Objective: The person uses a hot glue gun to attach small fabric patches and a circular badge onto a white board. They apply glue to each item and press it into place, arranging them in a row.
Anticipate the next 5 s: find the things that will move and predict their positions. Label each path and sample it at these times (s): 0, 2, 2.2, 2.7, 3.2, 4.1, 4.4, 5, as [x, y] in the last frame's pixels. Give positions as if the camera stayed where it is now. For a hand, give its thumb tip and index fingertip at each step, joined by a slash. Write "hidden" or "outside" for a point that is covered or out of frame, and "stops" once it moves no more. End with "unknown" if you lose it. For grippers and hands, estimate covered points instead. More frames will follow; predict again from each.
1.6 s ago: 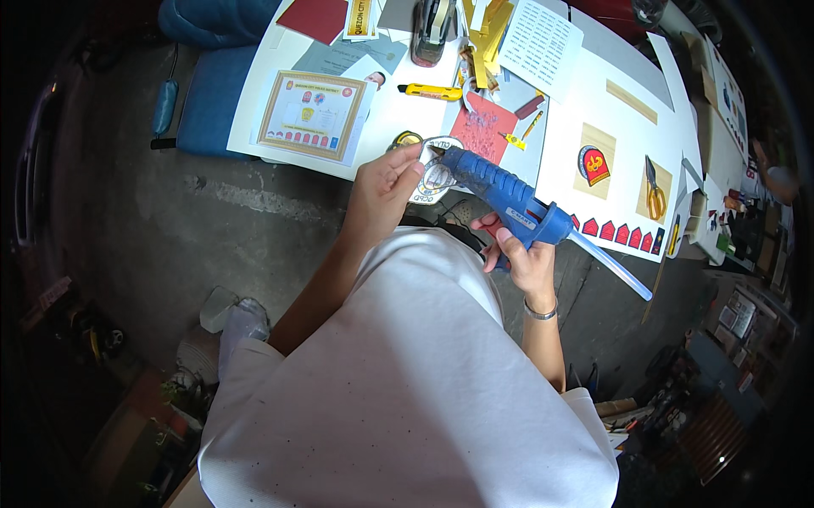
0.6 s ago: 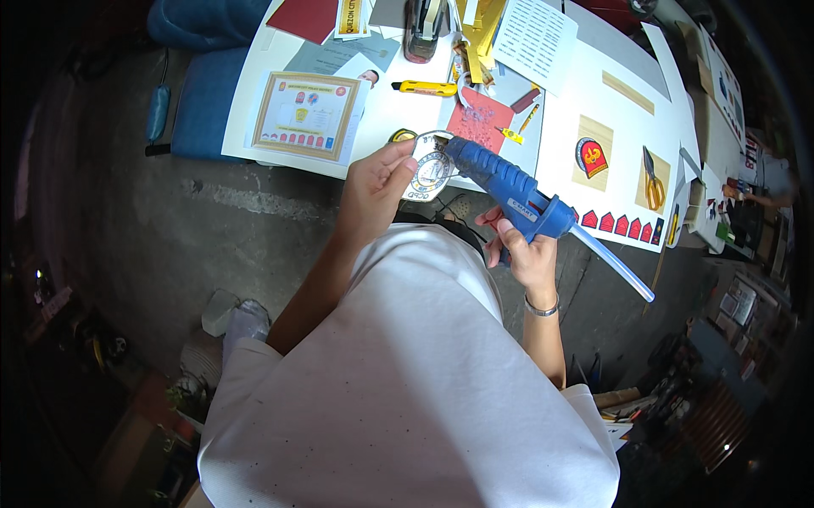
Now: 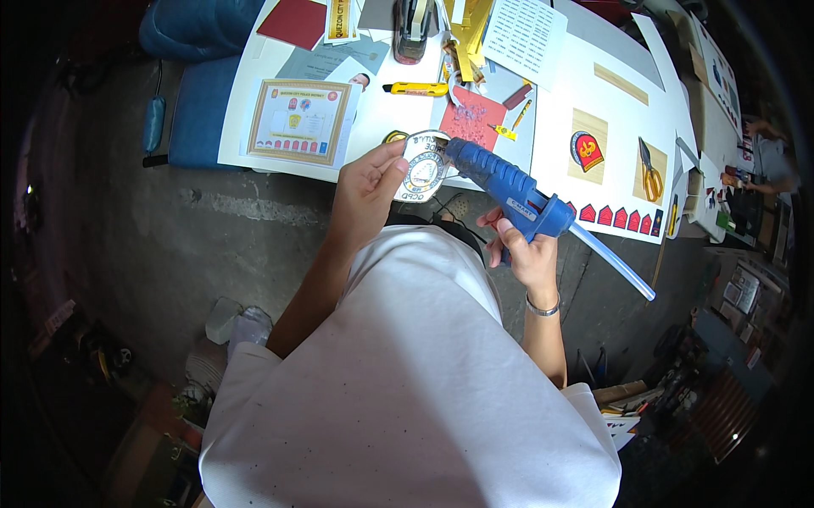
blue hot glue gun: [514, 190] [508, 200] [503, 197] [503, 192] [502, 195] [501, 208] [498, 214] [508, 211]
yellow shield-shaped QCPD patch with white backing: [421, 166] [429, 150] [432, 148] [433, 145] [433, 141] [430, 133] stops
left hand: [403, 162]/[408, 142] [404, 148]/[407, 145] [412, 153]/[412, 149] [414, 151]/[415, 148] [408, 148]/[412, 146] [397, 139]/[401, 137] [395, 137]/[398, 136] [390, 135]/[397, 134]
right hand: [502, 220]/[495, 206] [494, 228]/[491, 208] [484, 226]/[483, 208] [485, 224]/[484, 205] [490, 225]/[485, 211] [487, 242]/[485, 231] [486, 247]/[487, 247] [496, 245]/[494, 232]

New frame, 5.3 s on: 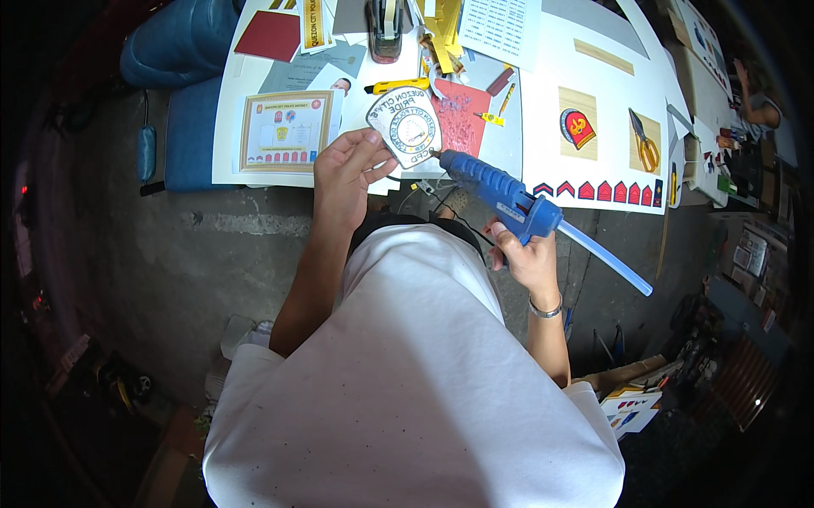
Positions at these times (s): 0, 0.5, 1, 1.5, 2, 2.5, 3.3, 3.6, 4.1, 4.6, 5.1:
blue hot glue gun: [506, 194] [526, 179] [518, 166] [517, 164] [518, 175] [516, 191] [502, 179] [509, 175] [519, 165] [518, 171] [509, 176]
yellow shield-shaped QCPD patch with white backing: [406, 126] [405, 127] [414, 135] [409, 129] [406, 127] [400, 121] [423, 137] [423, 137] [421, 140] [420, 134] [423, 133]
left hand: [370, 134]/[377, 132] [370, 136]/[374, 134] [377, 145]/[381, 144] [373, 140]/[377, 139] [369, 138]/[372, 134] [364, 134]/[370, 128] [395, 143]/[396, 141] [395, 145]/[397, 141] [392, 145]/[393, 143] [389, 139]/[391, 136] [395, 139]/[395, 136]
right hand: [498, 229]/[497, 217] [513, 212]/[507, 190] [504, 195]/[495, 187] [501, 197]/[495, 183] [501, 211]/[499, 195] [498, 225]/[495, 204] [488, 214]/[488, 206] [492, 211]/[492, 203] [501, 201]/[501, 188] [502, 205]/[499, 193] [495, 212]/[489, 194]

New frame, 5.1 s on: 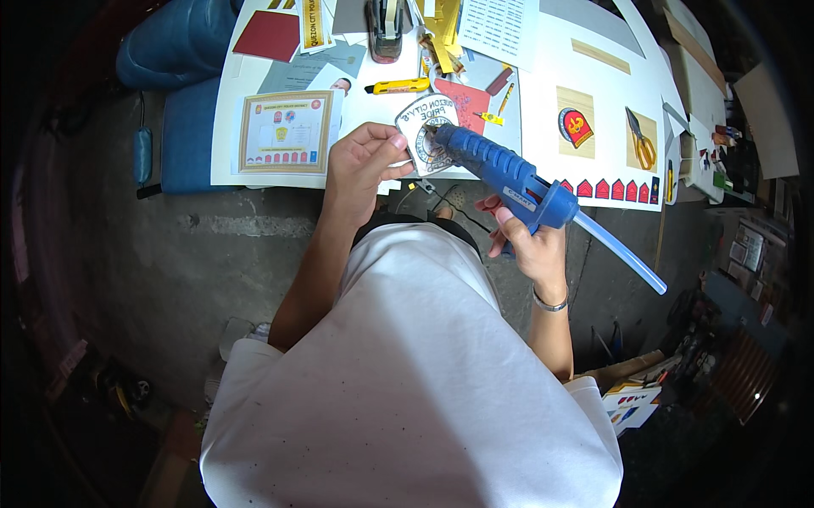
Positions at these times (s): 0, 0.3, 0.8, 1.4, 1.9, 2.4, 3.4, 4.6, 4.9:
blue hot glue gun: [514, 175] [509, 185] [518, 180] [523, 173] [518, 190] [533, 179] [475, 150] stops
yellow shield-shaped QCPD patch with white backing: [429, 133] [426, 131] [424, 129] [423, 128] [416, 125] [395, 125] [359, 127] [633, 314] [646, 297]
left hand: [400, 139]/[400, 136] [396, 136]/[396, 134] [391, 133]/[395, 131] [386, 131]/[392, 129] [380, 129]/[383, 125] [363, 132]/[365, 129] [342, 139]/[342, 136] [629, 286]/[632, 278] [638, 269]/[638, 264]
right hand: [500, 211]/[494, 193] [495, 221]/[494, 207] [502, 216]/[503, 207] [505, 210]/[509, 203] [503, 226]/[505, 218] [510, 208]/[512, 188] [466, 202]/[480, 203] [637, 329]/[637, 331] [652, 314]/[652, 315]

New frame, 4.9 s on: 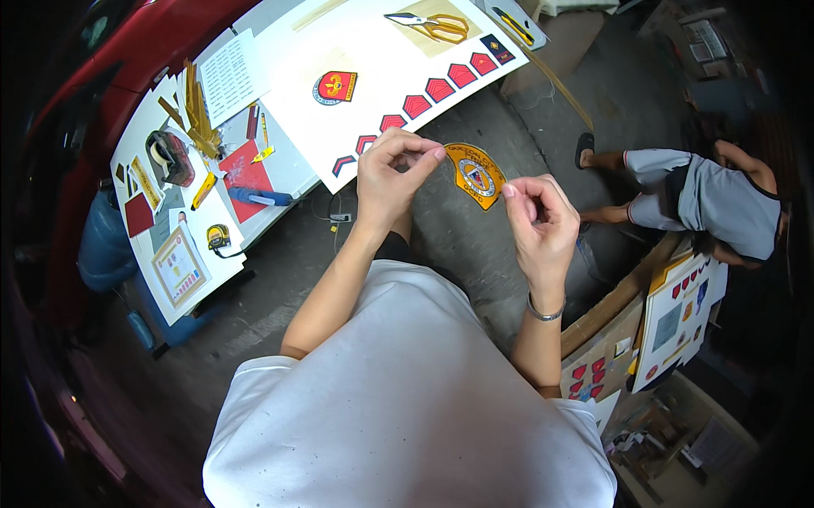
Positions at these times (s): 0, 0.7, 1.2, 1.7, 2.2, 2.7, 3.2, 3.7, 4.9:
yellow shield-shaped QCPD patch with white backing: [476, 174] [396, 59] [386, 58] [385, 56] [385, 57] [385, 57] [381, 50] stops
left hand: [438, 153]/[435, 147] [370, 65]/[366, 69] [363, 64]/[361, 66] [363, 64]/[362, 65] [364, 65]/[362, 66] [364, 65]/[362, 66] [370, 65]/[361, 61] [395, 76]/[383, 59] [393, 81]/[376, 64]
right hand: [507, 187]/[512, 189] [407, 42]/[414, 47] [393, 43]/[399, 46] [392, 40]/[398, 44] [391, 41]/[397, 44] [390, 42]/[397, 45] [410, 39]/[418, 38] [402, 61]/[390, 46] [406, 74]/[391, 62]

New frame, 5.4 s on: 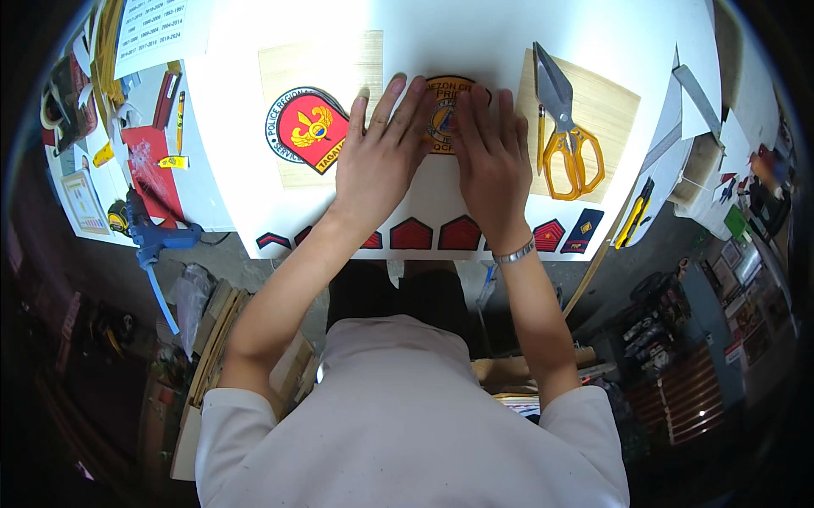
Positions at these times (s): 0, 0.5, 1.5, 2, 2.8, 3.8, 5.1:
left hand: [426, 146]/[430, 98] [392, 144]/[371, 87] [431, 139]/[432, 89] unknown
right hand: [460, 137]/[459, 99] [463, 117]/[488, 69] [442, 122]/[442, 83] [447, 147]/[454, 110] [415, 141]/[427, 103] [449, 113]/[450, 77] [452, 121]/[442, 86]

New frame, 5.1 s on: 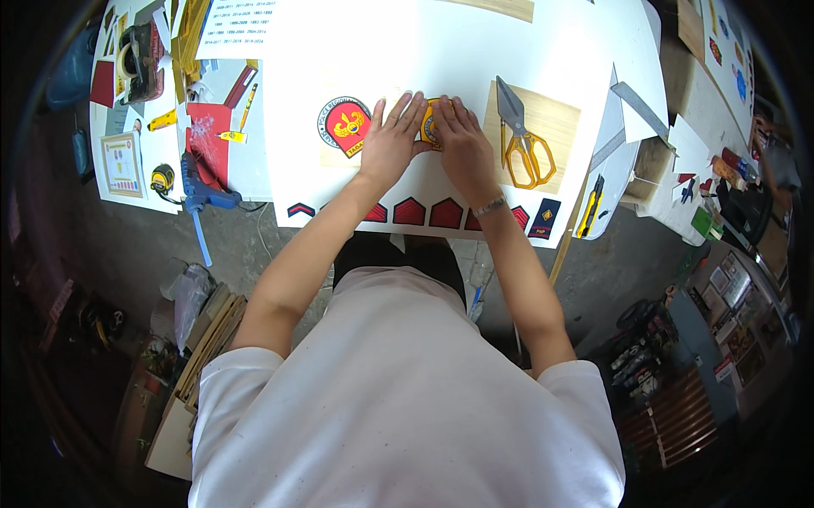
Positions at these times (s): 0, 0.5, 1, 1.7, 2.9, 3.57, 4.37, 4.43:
left hand: [429, 147]/[425, 102] [430, 146]/[422, 102] [429, 146]/[424, 102] [428, 143]/[425, 102] [407, 132]/[418, 89] [406, 131]/[419, 88] unknown
right hand: [443, 131]/[437, 106] [453, 145]/[450, 118] [445, 141]/[450, 118] [439, 173]/[438, 147] [433, 122]/[447, 97] [425, 179]/[425, 153] [448, 159]/[455, 134] [443, 164]/[450, 139]

